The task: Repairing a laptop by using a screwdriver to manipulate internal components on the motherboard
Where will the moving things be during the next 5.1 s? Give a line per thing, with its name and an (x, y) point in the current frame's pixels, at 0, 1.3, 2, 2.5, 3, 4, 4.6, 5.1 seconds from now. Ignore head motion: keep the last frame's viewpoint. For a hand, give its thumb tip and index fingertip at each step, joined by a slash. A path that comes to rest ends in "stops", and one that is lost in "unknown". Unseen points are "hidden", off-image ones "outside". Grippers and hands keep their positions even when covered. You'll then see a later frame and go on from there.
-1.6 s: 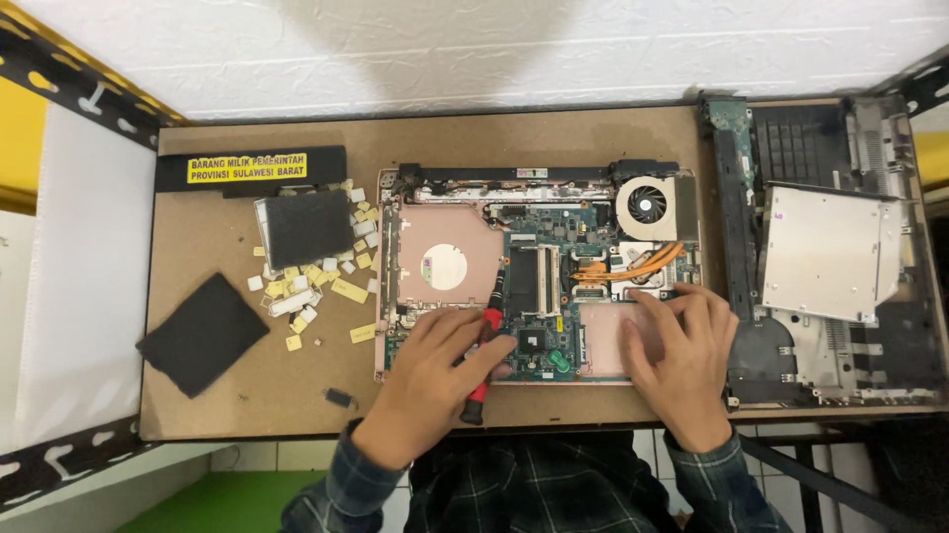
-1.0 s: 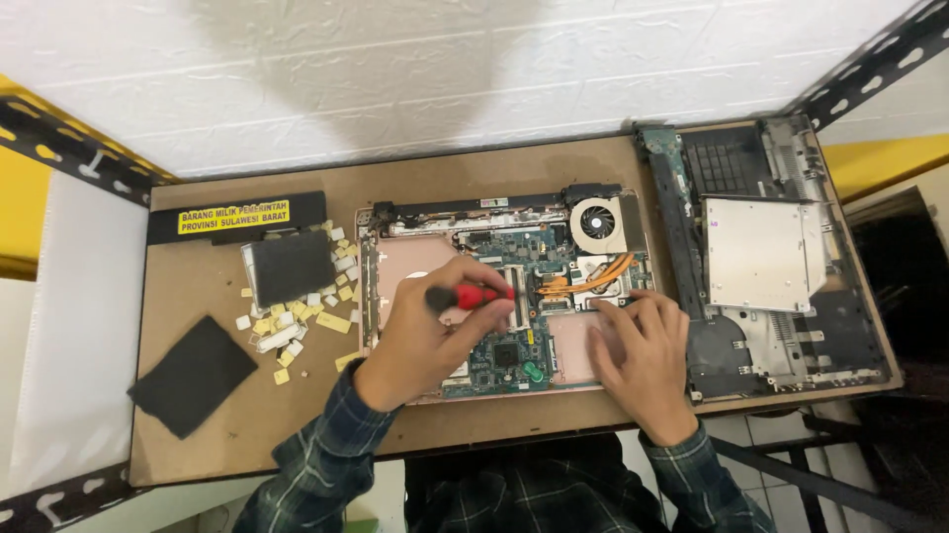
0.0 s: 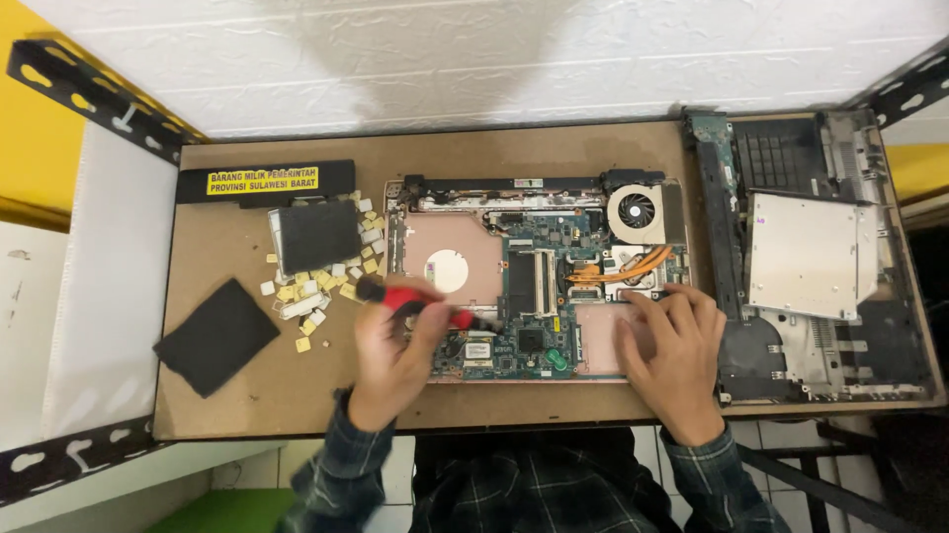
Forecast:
red and black screwdriver: (430, 308) (617, 210) (631, 220) (655, 215) (632, 203) (616, 202) (615, 197) (626, 206)
left hand: (439, 301)/(441, 297) (628, 230)/(624, 216) (635, 237)/(639, 207) (657, 234)/(661, 198) (641, 224)/(639, 192) (628, 222)/(640, 200) (630, 225)/(646, 202) (627, 226)/(640, 194)
right hand: (623, 322)/(626, 298) (621, 321)/(633, 285) (622, 320)/(632, 286) (668, 287)/(673, 255) (662, 270)/(668, 243) (652, 272)/(656, 247) (653, 271)/(656, 249) (641, 278)/(654, 256)

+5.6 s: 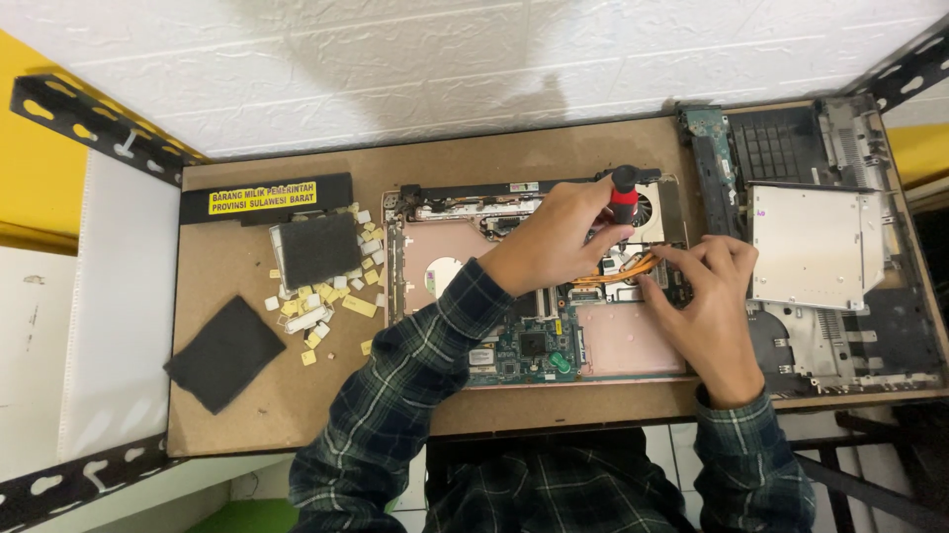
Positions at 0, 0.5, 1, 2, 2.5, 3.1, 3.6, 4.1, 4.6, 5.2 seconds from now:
red and black screwdriver: (623, 209) (622, 208) (650, 217) (658, 216) (660, 222) (667, 225) (664, 211) (687, 225) (688, 211) (690, 226)
left hand: (625, 229)/(637, 192) (622, 231)/(636, 192) (650, 241)/(653, 201) (677, 232)/(677, 215) (679, 243)/(668, 230) (686, 244)/(682, 222) (694, 228)/(657, 206) (702, 244)/(720, 215) (707, 224)/(715, 189) (710, 246)/(701, 220)
right hand: (642, 280)/(654, 254) (642, 282)/(654, 254) (628, 263)/(643, 235) (618, 237)/(636, 251) (628, 243)/(640, 251) (632, 245)/(644, 261) (623, 252)/(625, 259) (644, 245)/(639, 258) (635, 230)/(638, 235) (646, 246)/(649, 264)

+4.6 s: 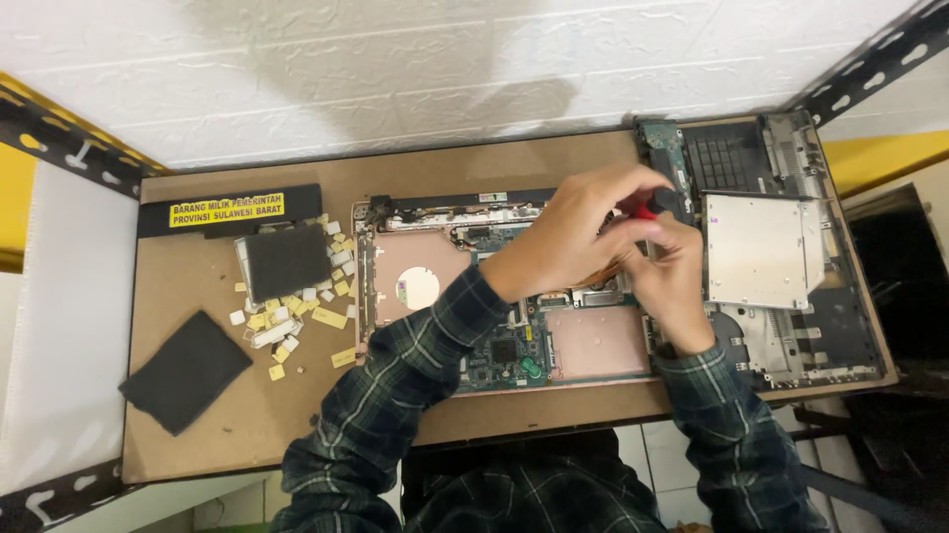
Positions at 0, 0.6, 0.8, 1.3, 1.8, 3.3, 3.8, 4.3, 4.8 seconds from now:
red and black screwdriver: (644, 216) (646, 230) (649, 224) (636, 229) (615, 200) (639, 224) (660, 255) (657, 248) (665, 258)
left hand: (661, 228)/(667, 195) (665, 249)/(656, 225) (668, 239)/(646, 221) (652, 253)/(639, 219) (640, 209)/(609, 195) (655, 230)/(638, 215) (680, 264)/(675, 237) (671, 267)/(669, 238) (674, 268)/(676, 244)
right hand: (598, 236)/(601, 240) (609, 251)/(613, 269) (600, 238)/(603, 248) (601, 246)/(608, 259) (590, 238)/(585, 227) (657, 255)/(650, 235) (632, 287)/(637, 256) (630, 275)/(637, 260) (628, 277)/(638, 266)

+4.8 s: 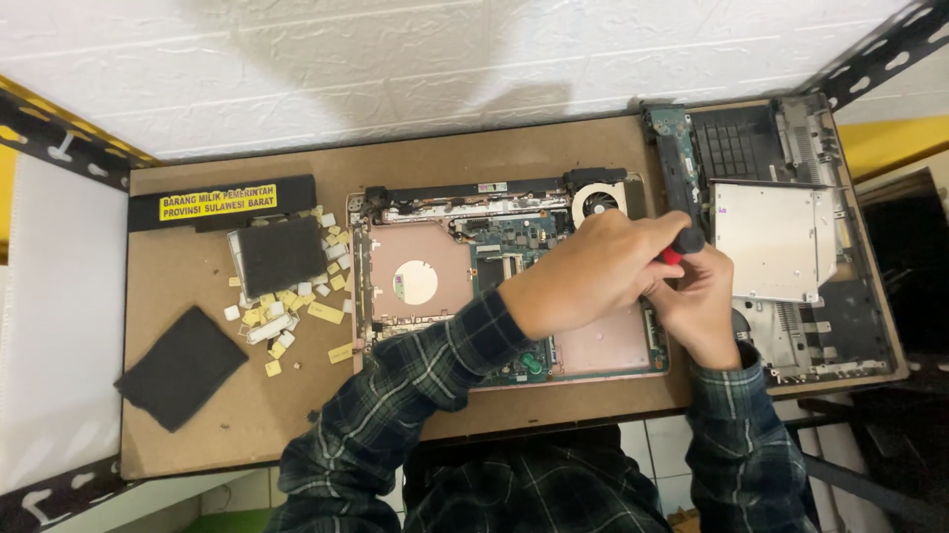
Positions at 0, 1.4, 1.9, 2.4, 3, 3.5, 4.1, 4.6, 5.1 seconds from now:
red and black screwdriver: (670, 256) (663, 226) (549, 152) (418, 193) (368, 183) (414, 247) (212, 285) (282, 304) (309, 296)
left hand: (680, 266)/(682, 241) (701, 233)/(678, 205) (580, 155)/(561, 141) (427, 193)/(440, 188) (381, 182)/(388, 177) (415, 264)/(419, 255) (211, 299)/(193, 266) (282, 322)/(265, 294) (306, 314)/(301, 296)
right hand: (631, 272)/(641, 260) (706, 247)/(666, 221) (603, 266)/(618, 234) (601, 248)/(614, 225) (598, 244)/(611, 214) (596, 251)/(598, 226) (593, 242)/(607, 208) (589, 243)/(601, 214) (595, 242)/(597, 226)

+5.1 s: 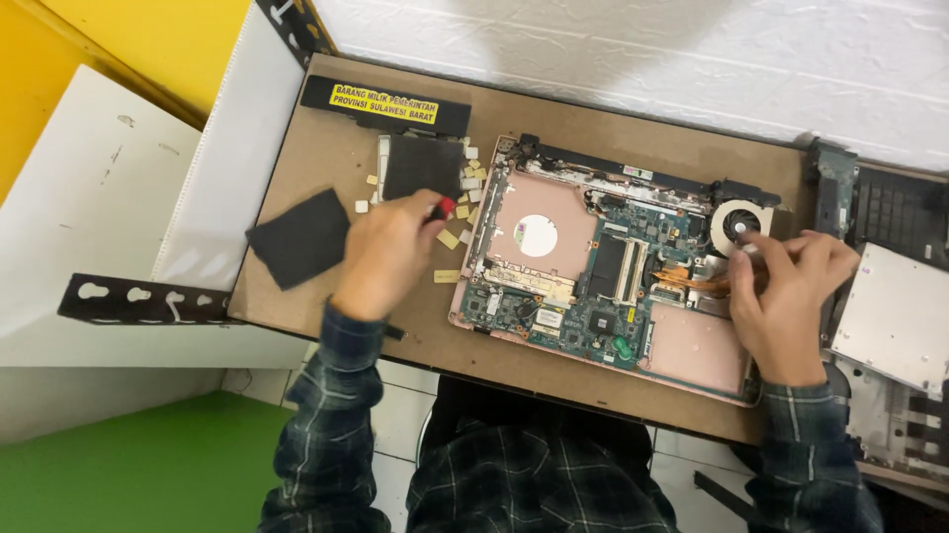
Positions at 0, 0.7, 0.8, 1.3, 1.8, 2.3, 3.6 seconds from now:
red and black screwdriver: (437, 213) (427, 209) (421, 210) (418, 248) stops
dark rectangular drive with silver edge: (421, 167) (421, 167) (421, 167) (427, 169) (451, 48) (766, 213) (761, 212)
left hand: (439, 225)/(439, 208) (434, 222)/(422, 200) (428, 211)/(413, 191) (422, 177)/(386, 147) (460, 72)/(438, 56) (758, 207)/(785, 201) (762, 221)/(764, 221)
right hand: (740, 250)/(742, 237) (742, 253)/(750, 233) (755, 253)/(774, 227) (744, 262)/(765, 235) (735, 259)/(750, 238) (776, 265)/(787, 254) (771, 264)/(783, 246)

